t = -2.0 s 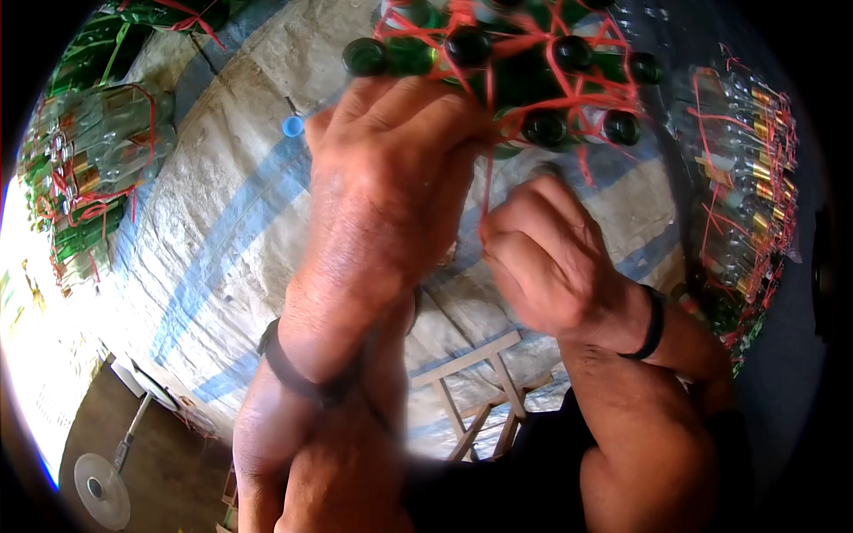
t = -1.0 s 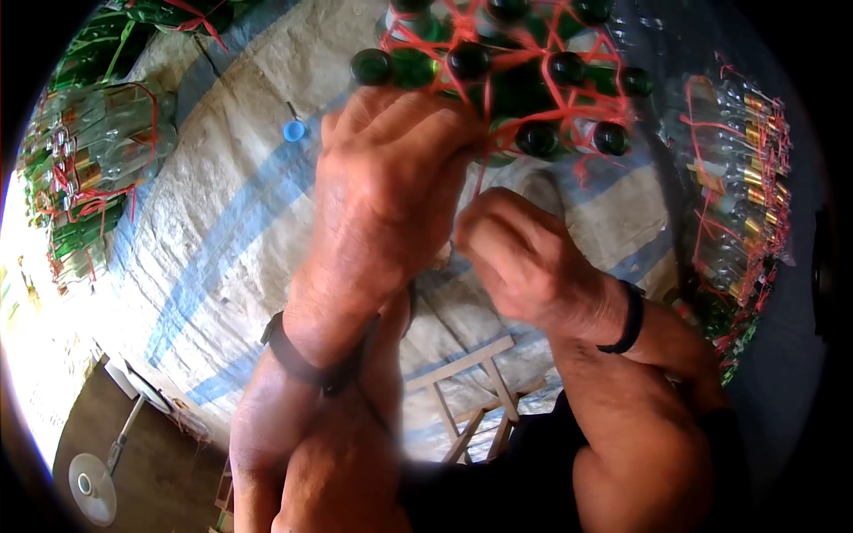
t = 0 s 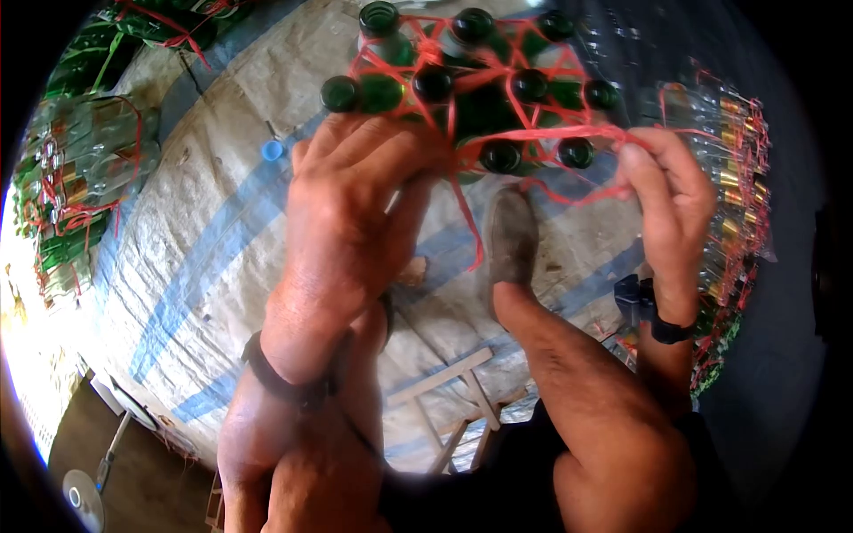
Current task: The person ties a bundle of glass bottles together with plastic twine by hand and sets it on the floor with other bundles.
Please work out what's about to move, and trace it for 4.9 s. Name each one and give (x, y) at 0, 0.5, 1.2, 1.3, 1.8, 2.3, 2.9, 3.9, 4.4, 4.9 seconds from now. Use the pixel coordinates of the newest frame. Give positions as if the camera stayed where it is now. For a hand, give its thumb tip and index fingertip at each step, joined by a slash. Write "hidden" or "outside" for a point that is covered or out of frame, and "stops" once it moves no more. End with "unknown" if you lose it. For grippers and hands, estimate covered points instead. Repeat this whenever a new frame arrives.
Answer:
bundle of green glass bottles tied with red twine: (467, 97) (467, 95) (465, 96) (465, 95) (466, 96) (468, 97) (430, 105) stops
left hand: (417, 172)/(430, 160) (421, 171)/(432, 157) (420, 171)/(436, 157) (419, 170)/(434, 156) (420, 171)/(435, 157) (423, 172)/(438, 158) (399, 190)/(423, 155) unknown
right hand: (626, 143)/(615, 136) (635, 47)/(595, 31) outside unknown

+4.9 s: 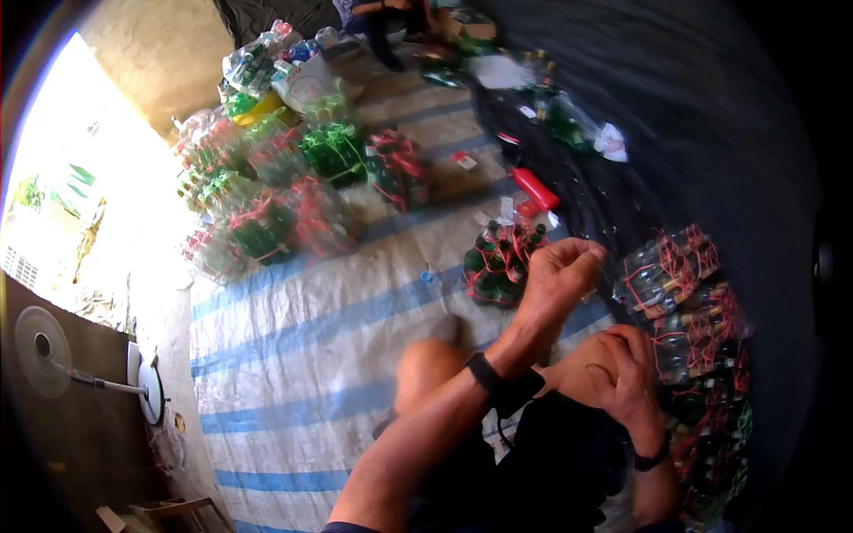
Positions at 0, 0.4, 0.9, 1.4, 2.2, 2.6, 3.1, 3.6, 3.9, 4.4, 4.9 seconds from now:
left hand: (600, 247)/(602, 254) (601, 239)/(603, 249) (600, 239)/(602, 248) (590, 237)/(595, 242) (585, 233)/(587, 242) (579, 230)/(583, 239) (580, 229)/(582, 237) (579, 229)/(583, 233) (580, 231)/(584, 234) (577, 229)/(584, 233) (561, 222)/(566, 222)

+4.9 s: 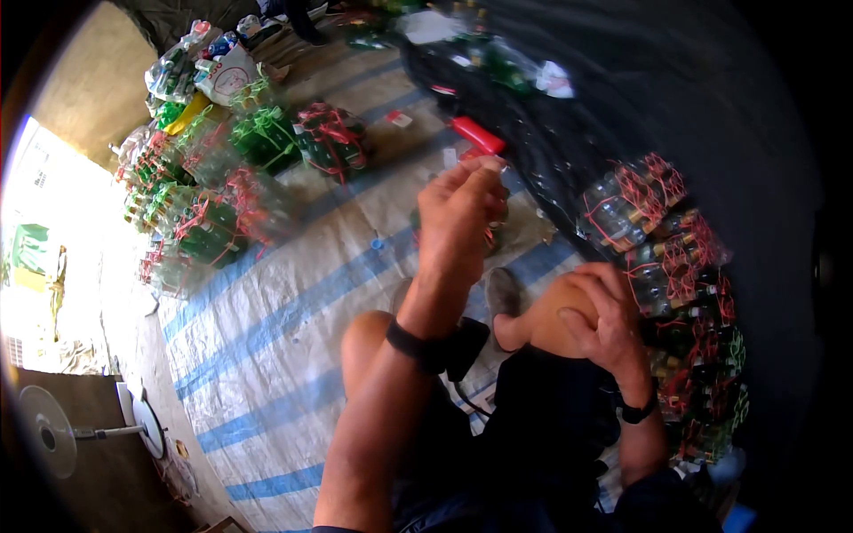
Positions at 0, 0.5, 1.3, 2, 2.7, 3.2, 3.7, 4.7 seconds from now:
bundle of green glass bottles tied with red twine: (436, 222) (436, 222) (436, 222) (436, 222) (436, 222) (436, 222) (436, 222) (453, 211)
left hand: (493, 161)/(501, 160) (490, 160)/(495, 158) (484, 160)/(491, 156) (483, 156)/(491, 156) (482, 160)/(489, 157) (484, 160)/(490, 159) (462, 149)/(470, 150) (391, 120)/(395, 117)
right hand: (569, 310)/(575, 275) (569, 309)/(572, 275) (566, 310)/(571, 276) (568, 311)/(572, 276) (568, 310)/(571, 277) (566, 312)/(570, 277) (566, 310)/(571, 277) (476, 204)/(465, 179)

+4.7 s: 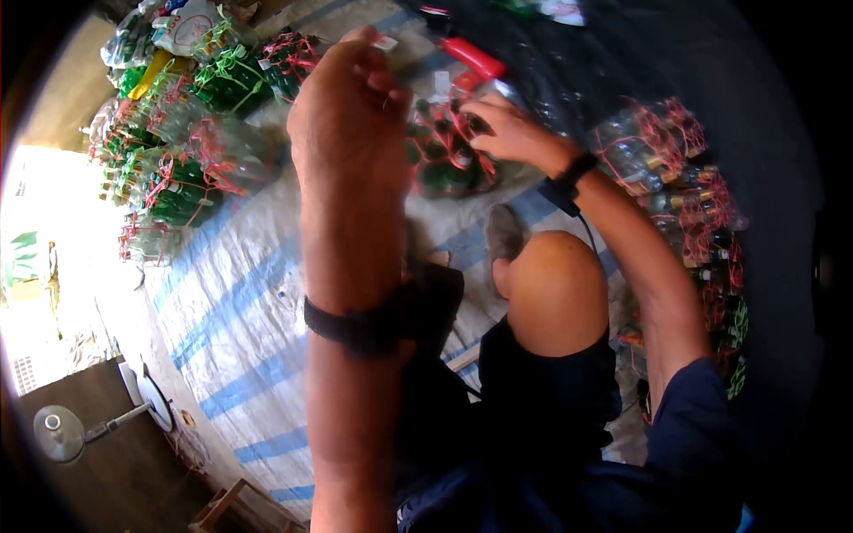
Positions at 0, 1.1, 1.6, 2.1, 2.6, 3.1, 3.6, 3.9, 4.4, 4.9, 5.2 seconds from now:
bundle of green glass bottles tied with red twine: (449, 144) (457, 147) (441, 150) (424, 153) (419, 157) (455, 146) (458, 150) (467, 151) (493, 147) (559, 181) (599, 222)
left hand: (355, 30)/(362, 27) (348, 33)/(361, 38) (376, 31)/(390, 29) (404, 30)/(420, 30) (413, 28)/(435, 29) (408, 31)/(416, 19) (425, 29)/(439, 18) (416, 32)/(429, 20) (423, 35)/(436, 24) (448, 40)/(460, 29) (434, 41)/(445, 31)
right hand: (477, 136)/(463, 106) (448, 140)/(439, 109) (453, 145)/(438, 98) (467, 148)/(452, 108) (460, 141)/(444, 107) (449, 141)/(439, 111) (455, 145)/(446, 113) (468, 143)/(464, 111) (500, 129)/(507, 102) (566, 157)/(574, 135) (613, 193)/(620, 176)

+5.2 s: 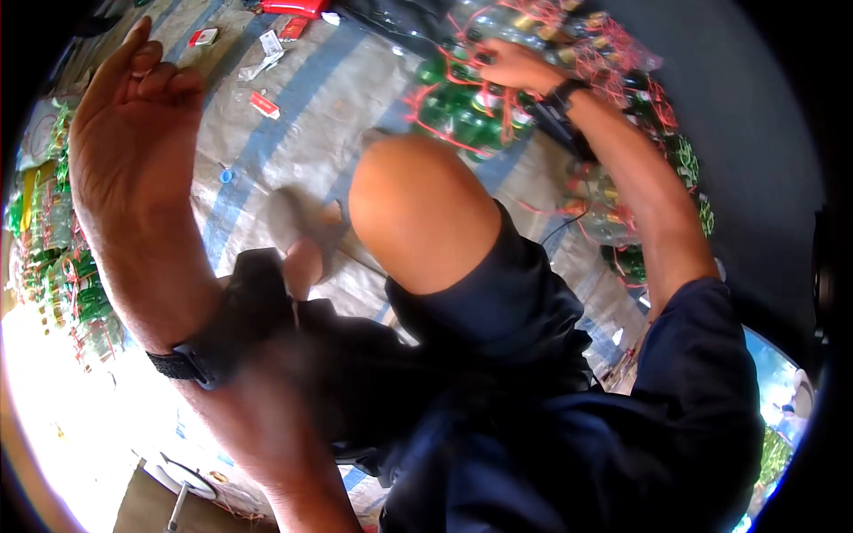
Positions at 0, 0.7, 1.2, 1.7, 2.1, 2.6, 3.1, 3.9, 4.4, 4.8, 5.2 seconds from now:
bundle of green glass bottles tied with red twine: (475, 101) (548, 142) (545, 142) (545, 143) (555, 142) stops
left hand: (133, 44)/(149, 22) (145, 58)/(164, 37) (162, 43)/(183, 27) (188, 31)/(206, 16) (179, 48)/(194, 33) (147, 147)/(169, 115) (280, 274)/(260, 240) (375, 325)/(366, 296) (365, 286)/(373, 279) (323, 251)/(326, 237) (320, 233)/(323, 206)
right hand: (480, 66)/(485, 48) (571, 126)/(578, 107) (571, 136)/(579, 111) (575, 136)/(584, 108) (614, 152)/(620, 136) (559, 227)/(561, 208) (548, 261)/(560, 220) (526, 292)/(555, 226) (502, 300)/(535, 228) (502, 302)/(541, 232) (502, 299)/(546, 234)

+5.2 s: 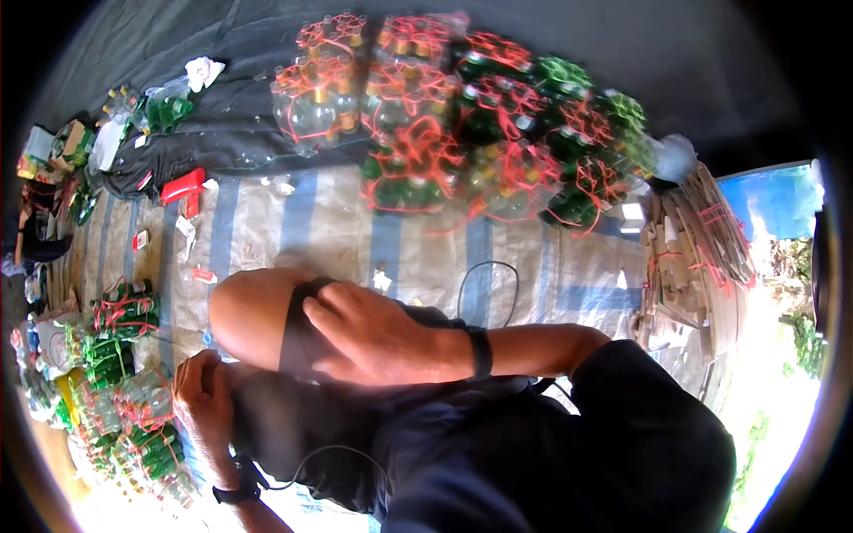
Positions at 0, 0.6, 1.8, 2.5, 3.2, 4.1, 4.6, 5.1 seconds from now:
left hand: (214, 367)/(209, 352) (215, 350)/(210, 340) (218, 353)/(211, 341) stops
right hand: (324, 361)/(311, 303) (326, 355)/(316, 295) (317, 350)/(306, 289) stops

